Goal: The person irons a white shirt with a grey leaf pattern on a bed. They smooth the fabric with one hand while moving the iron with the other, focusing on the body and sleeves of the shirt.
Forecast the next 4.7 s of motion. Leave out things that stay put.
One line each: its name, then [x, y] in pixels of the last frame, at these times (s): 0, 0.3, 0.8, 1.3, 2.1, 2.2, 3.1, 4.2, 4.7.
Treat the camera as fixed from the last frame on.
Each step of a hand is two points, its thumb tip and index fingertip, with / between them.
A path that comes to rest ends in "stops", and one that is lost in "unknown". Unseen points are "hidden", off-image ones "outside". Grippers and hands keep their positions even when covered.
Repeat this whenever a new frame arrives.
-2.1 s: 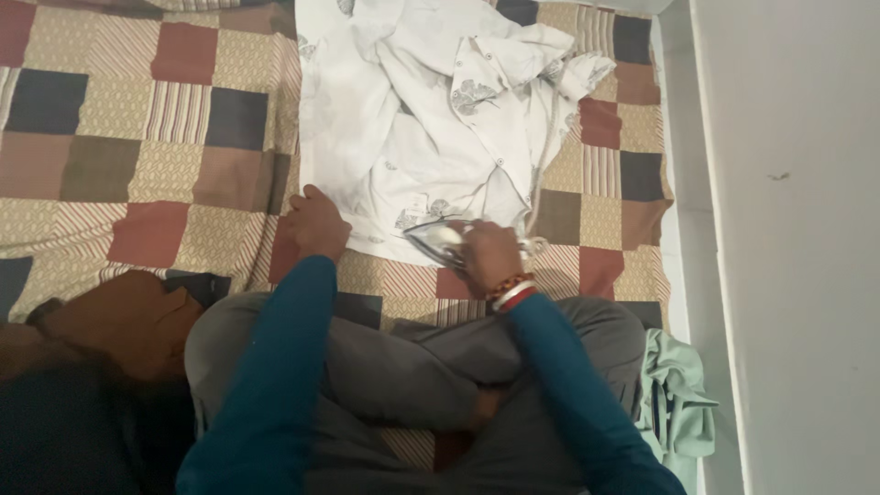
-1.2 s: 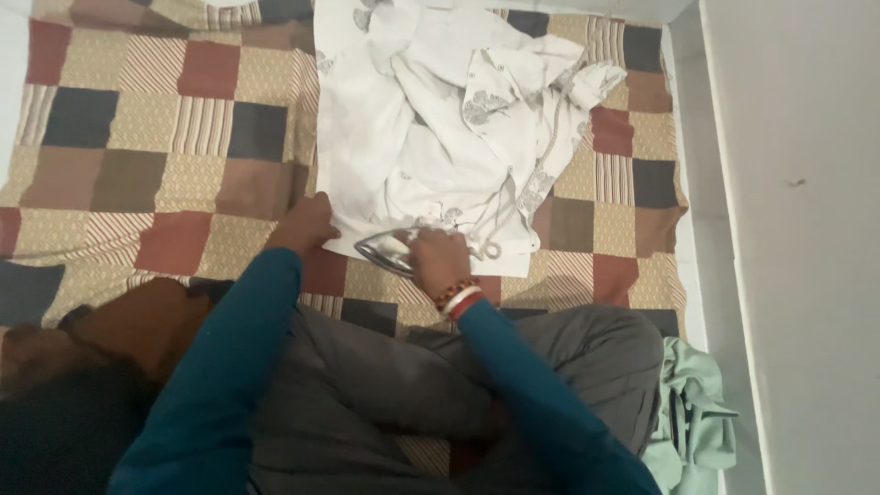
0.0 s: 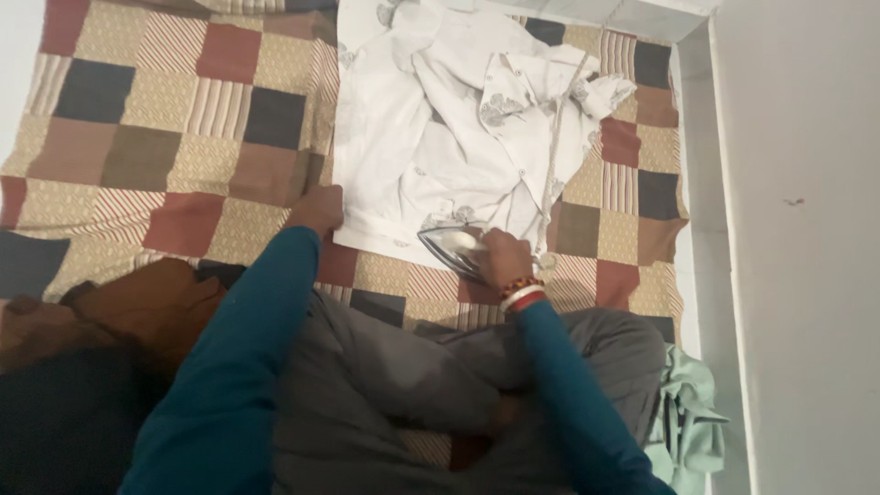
steel iron with cream handle: [469, 253] [405, 249] [461, 263] [377, 248] [380, 245] [359, 237] [355, 240] [381, 249] [452, 264]
left hand: [335, 218]/[336, 205] [330, 209]/[333, 208] [328, 204]/[342, 205] [326, 202]/[341, 193] [327, 196]/[336, 192] [328, 198]/[334, 195] [331, 198]/[335, 198] [323, 215]/[336, 195] [325, 202]/[338, 198]
right hand: [466, 252]/[479, 243] [398, 247]/[398, 230] [456, 262]/[458, 245] [374, 246]/[369, 231] [377, 245]/[381, 233] [351, 236]/[348, 220] [350, 243]/[348, 226] [374, 251]/[372, 231] [447, 263]/[450, 244]

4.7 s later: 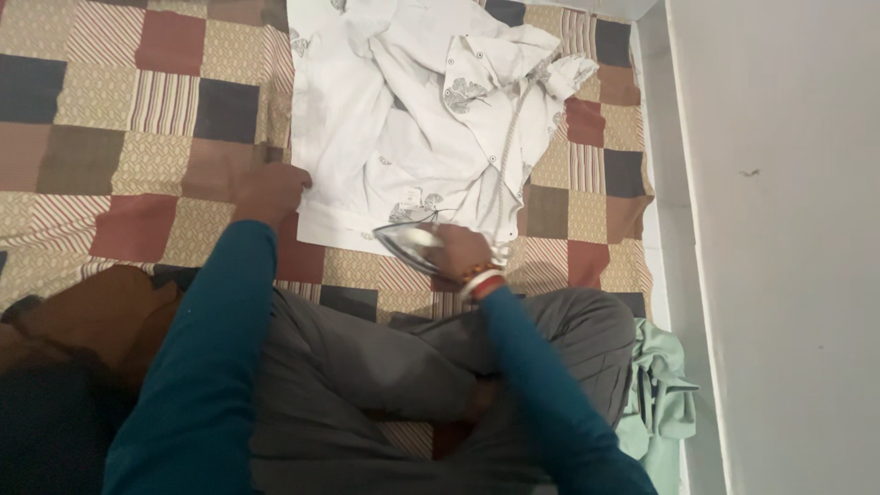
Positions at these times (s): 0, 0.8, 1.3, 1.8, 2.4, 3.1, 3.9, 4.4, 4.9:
steel iron with cream handle: [425, 247] [458, 250] [446, 244] [369, 245] [456, 245] [353, 241] [392, 239] [395, 248] [467, 252]
right hand: [420, 247]/[423, 228] [455, 256]/[463, 239] [446, 247]/[448, 233] [353, 246]/[362, 228] [445, 240]/[462, 228] [338, 239]/[352, 224] [375, 237]/[386, 220] [380, 247]/[390, 230] [456, 253]/[467, 234]

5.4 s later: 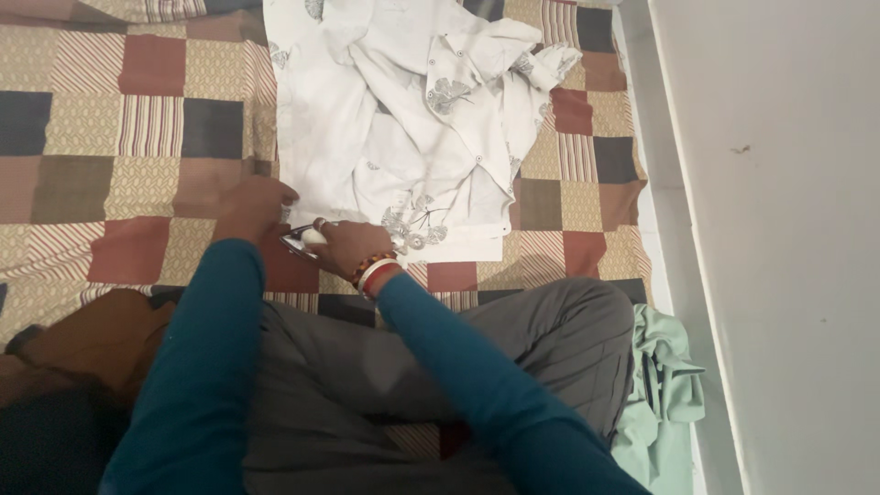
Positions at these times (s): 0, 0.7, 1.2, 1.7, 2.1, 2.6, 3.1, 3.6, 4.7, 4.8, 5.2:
steel iron with cream handle: [326, 243] [469, 254] [338, 247] [434, 256] [535, 258] [618, 239] stops
left hand: [277, 225]/[291, 200] [279, 201]/[295, 200] [281, 214]/[297, 201] [274, 207]/[295, 200] [281, 215]/[298, 205] [297, 234]/[284, 215] [298, 237]/[277, 223] [296, 236]/[285, 235] [291, 193]/[285, 179] [290, 190]/[285, 178] [291, 208]/[291, 200]
right hand: [306, 249]/[320, 228] [461, 253]/[480, 238] [322, 250]/[334, 232] [420, 255]/[429, 238] [530, 256]/[540, 244] [535, 235]/[535, 229] [491, 244]/[496, 226] [494, 241]/[496, 230] [494, 221]/[497, 208] [500, 218]/[499, 211] [500, 234]/[503, 229]

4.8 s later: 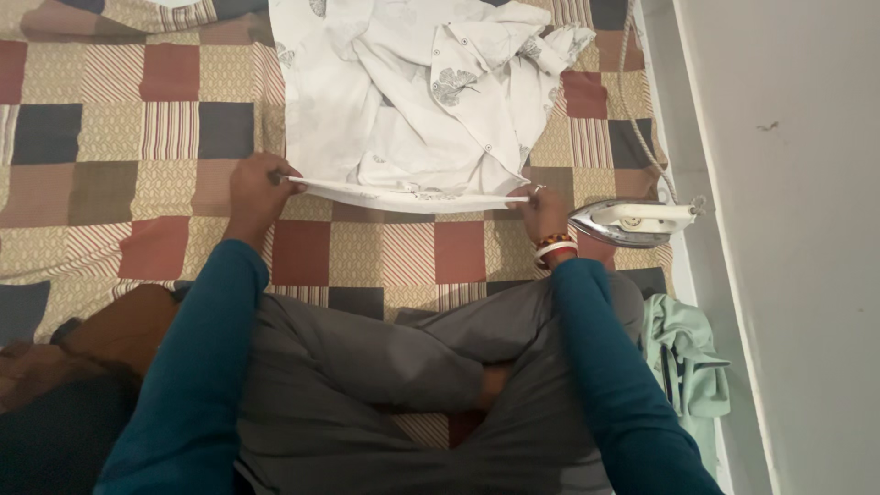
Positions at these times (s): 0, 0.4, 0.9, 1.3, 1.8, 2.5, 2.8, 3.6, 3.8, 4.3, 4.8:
steel iron with cream handle: [631, 223] [631, 223] [631, 223] [631, 223] [631, 223] [631, 223] [631, 223] [631, 223] [631, 223] [635, 222] [605, 224]
white shirt with grey leaf pattern: [410, 107] [418, 113] [422, 121] [413, 127] [416, 141] [415, 141] [414, 147] [411, 144] [415, 145] [423, 147] [422, 147]
left hand: [303, 188]/[298, 176] [306, 206]/[306, 198] [317, 228]/[316, 225] [311, 218]/[307, 209] [319, 269]/[326, 256] [320, 268]/[324, 259] [335, 297]/[337, 275] [343, 276]/[344, 278] [345, 280]/[346, 280] [450, 289]/[481, 265] [467, 285]/[492, 269]
right hand: [514, 206]/[514, 199] [516, 222]/[519, 217] [525, 223]/[531, 215] [521, 220]/[524, 213] [521, 258]/[521, 243] [501, 247]/[497, 236] [497, 283]/[502, 264] [485, 262]/[488, 253] [542, 199]/[550, 195] [636, 232]/[636, 205] [607, 229]/[600, 209]

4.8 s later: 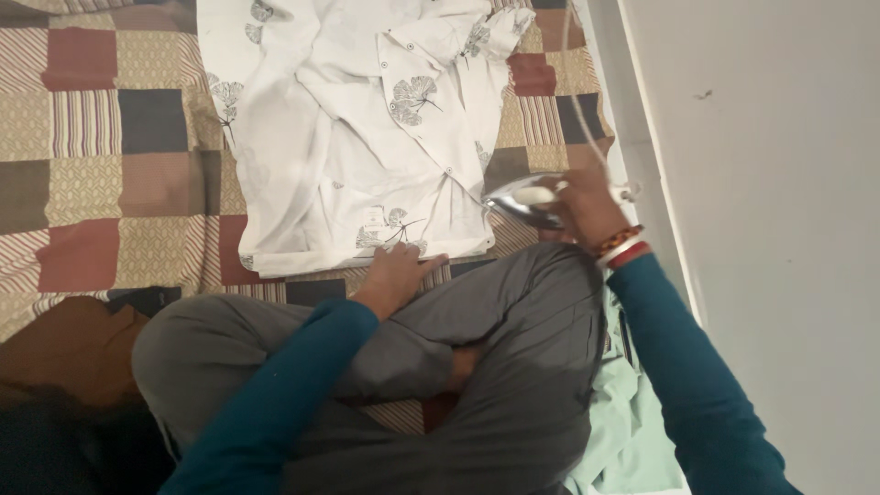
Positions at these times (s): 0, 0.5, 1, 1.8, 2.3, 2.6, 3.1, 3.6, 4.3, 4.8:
steel iron with cream handle: [546, 202] [452, 241] [378, 253] [383, 244] [371, 244] [373, 242] [374, 242] [358, 247] [321, 253] [284, 267]
white shirt with grey leaf pattern: [359, 133] [354, 135] [355, 134] [352, 127] [345, 128] [344, 127] [349, 126] [348, 125] [340, 125] [349, 128]
left hand: [418, 273]/[443, 255] [306, 242]/[323, 235] [246, 255]/[249, 245] [251, 263]/[238, 252] [284, 256]/[273, 221] [299, 276]/[298, 253] [304, 261]/[305, 263] [255, 272]/[258, 270] [235, 239]/[232, 213] [243, 239]/[238, 249]
right hand: [550, 207]/[543, 187] [447, 248]/[440, 230] [373, 260]/[368, 245] [376, 248]/[380, 234] [365, 249]/[371, 235] [366, 248]/[367, 231] [366, 246]/[367, 230] [351, 253]/[348, 234] [318, 256]/[319, 240] [279, 271]/[277, 259]

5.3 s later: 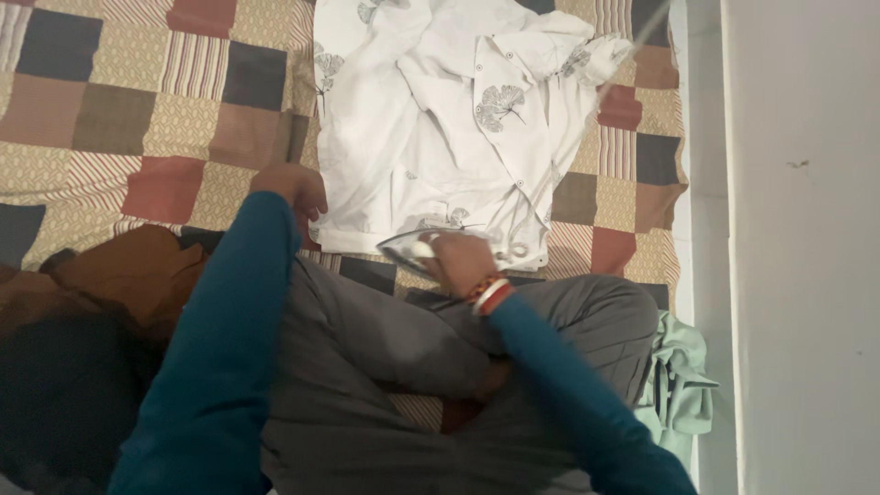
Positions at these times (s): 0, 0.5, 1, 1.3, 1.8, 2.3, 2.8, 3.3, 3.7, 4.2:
steel iron with cream handle: [430, 254] [373, 250] [460, 255] [372, 245] [420, 256] [493, 261] [347, 237] [427, 251] [454, 250] [338, 239]
left hand: [318, 209]/[311, 218] [310, 214]/[313, 215] [313, 205]/[317, 214] [316, 207]/[318, 212] [311, 221]/[308, 218] [312, 212]/[309, 220] [316, 194]/[318, 202] [328, 178]/[332, 175] [331, 178]/[341, 175] [329, 173]/[339, 173]
right hand: [419, 257]/[422, 237] [355, 259]/[360, 242] [449, 259]/[453, 242] [356, 248]/[361, 231] [409, 261]/[411, 242] [491, 262]/[501, 250] [325, 244]/[337, 235] [418, 258]/[421, 239] [440, 254]/[451, 239] [312, 254]/[321, 238]

